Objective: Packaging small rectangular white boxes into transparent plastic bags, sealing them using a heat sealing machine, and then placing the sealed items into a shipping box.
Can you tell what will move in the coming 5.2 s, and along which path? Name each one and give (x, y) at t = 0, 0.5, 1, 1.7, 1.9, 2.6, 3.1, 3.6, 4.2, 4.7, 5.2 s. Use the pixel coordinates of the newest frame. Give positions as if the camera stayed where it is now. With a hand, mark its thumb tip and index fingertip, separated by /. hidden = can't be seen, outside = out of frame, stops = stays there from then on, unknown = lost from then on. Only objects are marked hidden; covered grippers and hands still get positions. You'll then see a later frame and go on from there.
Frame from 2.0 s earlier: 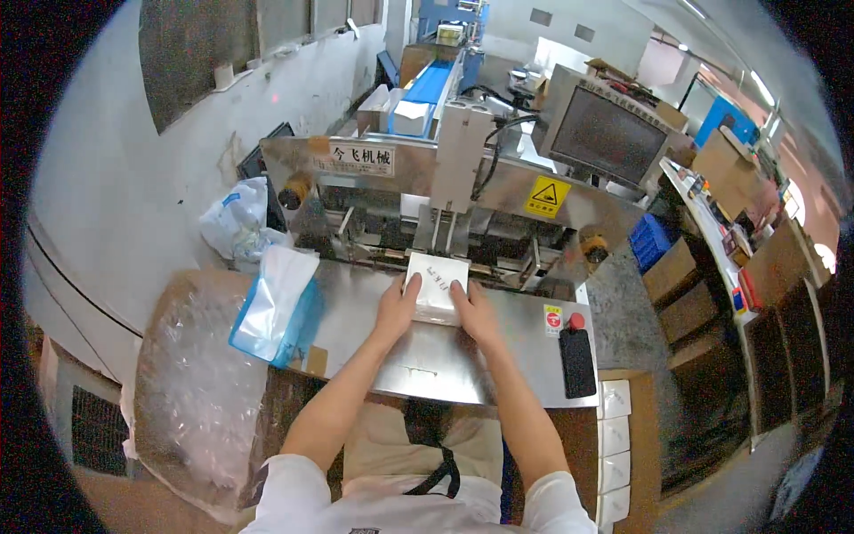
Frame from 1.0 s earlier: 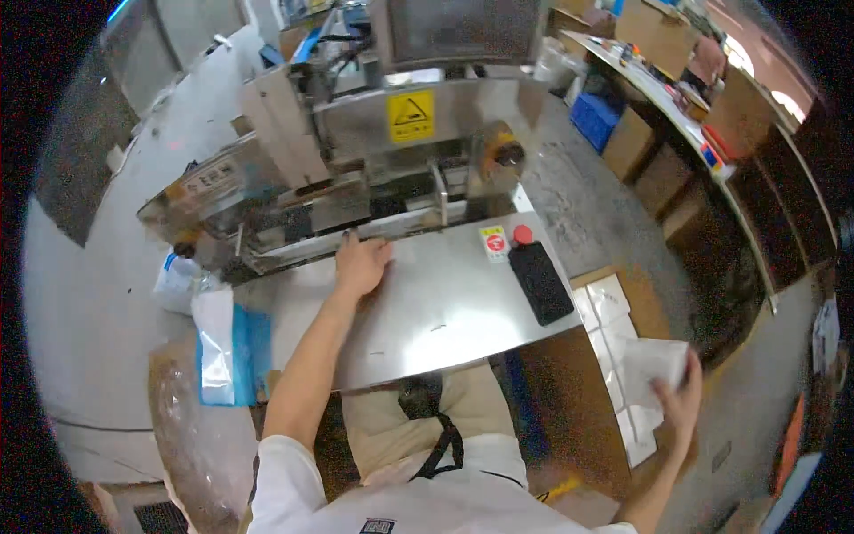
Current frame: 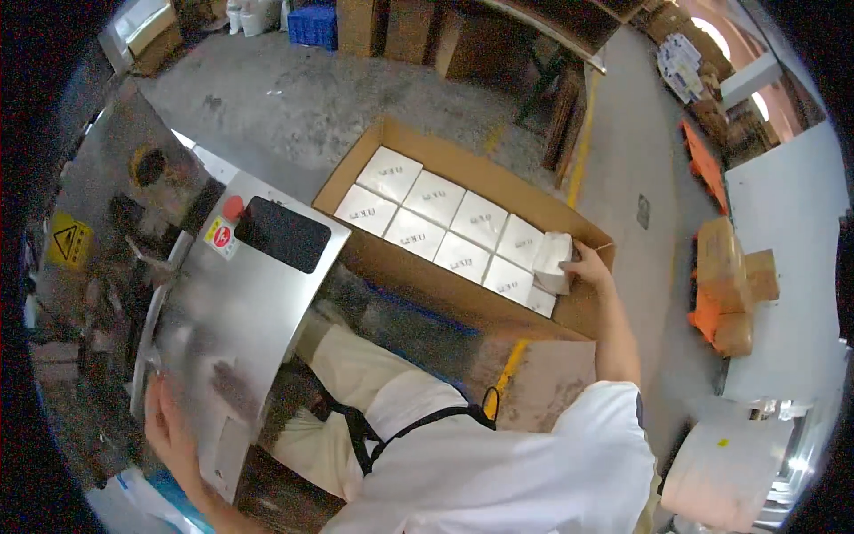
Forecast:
small white box with printed logo: (552, 263) (543, 272) (547, 288) hidden hidden hidden hidden hidden hidden hidden hidden
transparent plastic bag: hidden hidden hidden hidden hidden (180, 516) (233, 469) (274, 444) (180, 392) (161, 374) (161, 381)
left hand: (165, 396)/(157, 378) (180, 429)/(173, 414) (193, 460)/(185, 443) outside (169, 505)/(166, 513) (180, 497)/(169, 485) (237, 467)/(227, 459) (262, 464)/(261, 458) (146, 386)/(152, 385) (171, 372)/(152, 372) (226, 407)/(199, 410)
right hand: (562, 267)/(570, 240) (553, 280)/(557, 243) (557, 297)/(559, 280) (481, 220)/(478, 204) (418, 203)/(408, 186) (212, 412)/(169, 389) (249, 457)/(240, 454) (285, 424)/(280, 417) (165, 330)/(168, 325) (152, 343)/(136, 330) (152, 348)/(133, 329)

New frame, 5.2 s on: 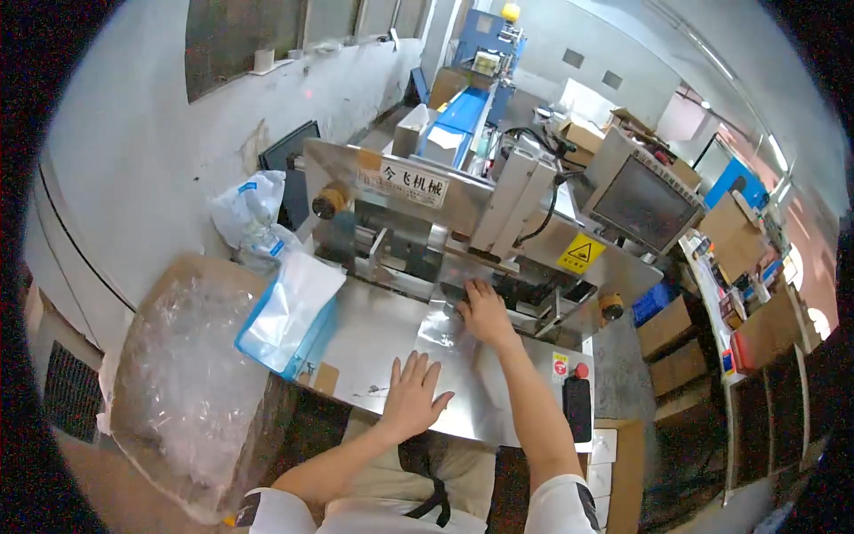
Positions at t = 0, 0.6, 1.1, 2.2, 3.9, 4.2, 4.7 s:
small white box with printed logo: hidden hidden (456, 320) (448, 360) outside hidden hidden
transparent plastic bag: (446, 318) (454, 307) (454, 325) (448, 360) outside hidden hidden
left hand: (453, 393)/(439, 363) (443, 385)/(421, 350) (436, 380)/(409, 346) (430, 328)/(435, 329) (320, 265)/(319, 257) (197, 278)/(198, 267) (297, 272)/(281, 264)
right hand: (466, 305)/(475, 282) (476, 289)/(484, 276) (492, 306)/(498, 291) (465, 398)/(464, 365) outside (584, 500)/(588, 493) (566, 457)/(571, 446)

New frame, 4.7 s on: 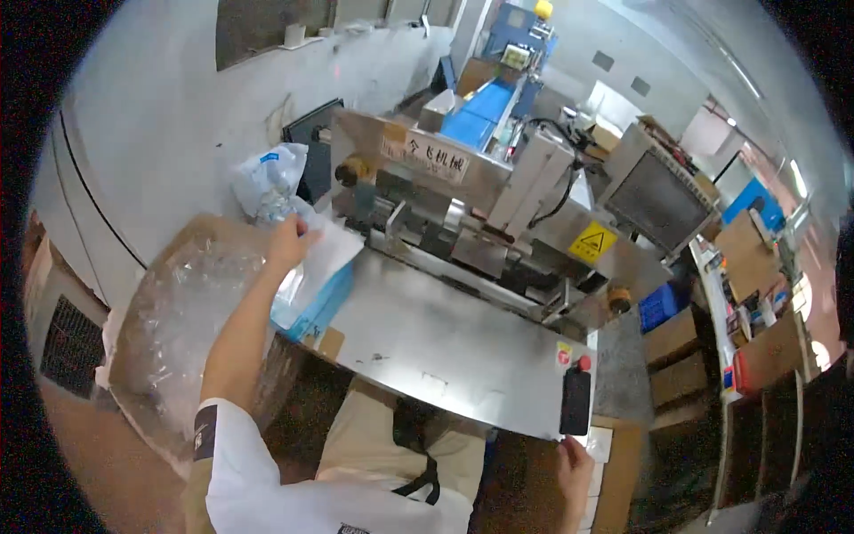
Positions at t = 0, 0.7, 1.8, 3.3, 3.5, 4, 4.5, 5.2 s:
transparent plastic bag: (315, 260) (396, 309) (460, 413) (467, 291) (468, 302) (467, 295) (475, 291) (474, 299)
left hand: (322, 236)/(306, 228) (437, 330)/(444, 320) (443, 397)/(448, 391) (465, 341)/(461, 316) (462, 372)/(453, 338) (460, 369)/(449, 336) (450, 356)/(424, 316) (453, 329)/(428, 296)
right hand: (566, 449)/(572, 439) (512, 378)/(526, 358) (493, 417)/(490, 412) (487, 285)/(500, 267) (486, 284)/(499, 264) (489, 277)/(502, 259) (499, 263)/(506, 256) (509, 328)/(518, 317)

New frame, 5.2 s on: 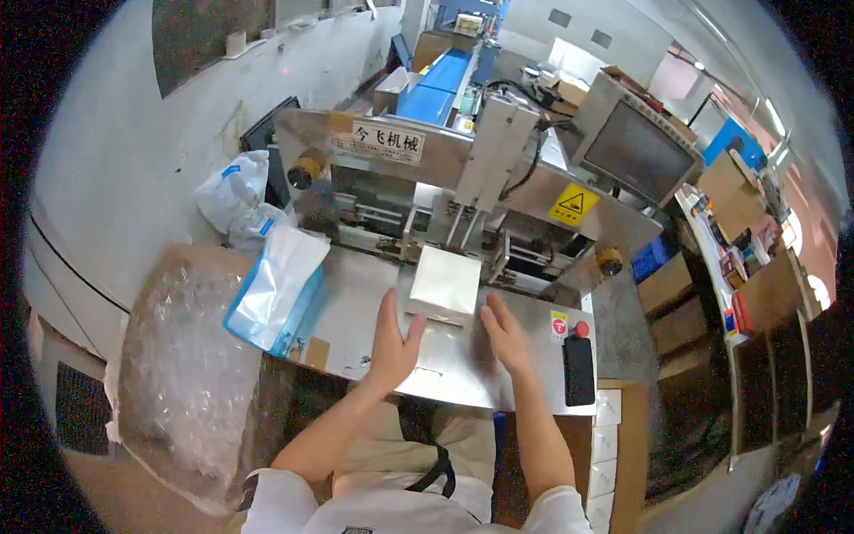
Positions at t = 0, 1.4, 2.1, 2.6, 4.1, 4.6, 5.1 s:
small white box with printed logo: (444, 283) (535, 385) (555, 378) (555, 378) (555, 378) (555, 366) (561, 370)
transparent plastic bag: (443, 287) (535, 385) (555, 378) (555, 378) (555, 378) (555, 366) (561, 370)
transparent plastic bag: hidden hidden hidden hidden hidden (286, 266) (326, 292)
left hand: (427, 322)/(396, 292) (477, 309)/(464, 298) (405, 280)/(409, 271) (203, 351)/(197, 340) (273, 268)/(270, 261) (289, 243)/(275, 233) (354, 290)/(355, 276)
right hand: (487, 310)/(496, 295) (555, 400)/(555, 386) (585, 434)/(599, 418) (594, 445)/(607, 432) (600, 429)/(615, 411) (536, 348)/(557, 319) (454, 354)/(486, 298)

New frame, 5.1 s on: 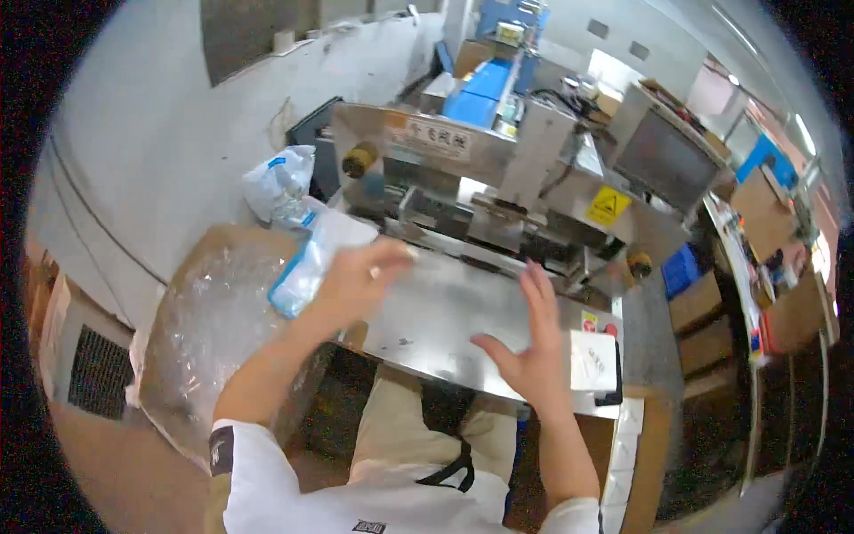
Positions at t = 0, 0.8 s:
transparent plastic bag: (380, 267) (485, 370)
left hand: (407, 267)/(409, 255) (475, 375)/(483, 360)
right hand: (495, 334)/(530, 281) (504, 374)/(508, 370)

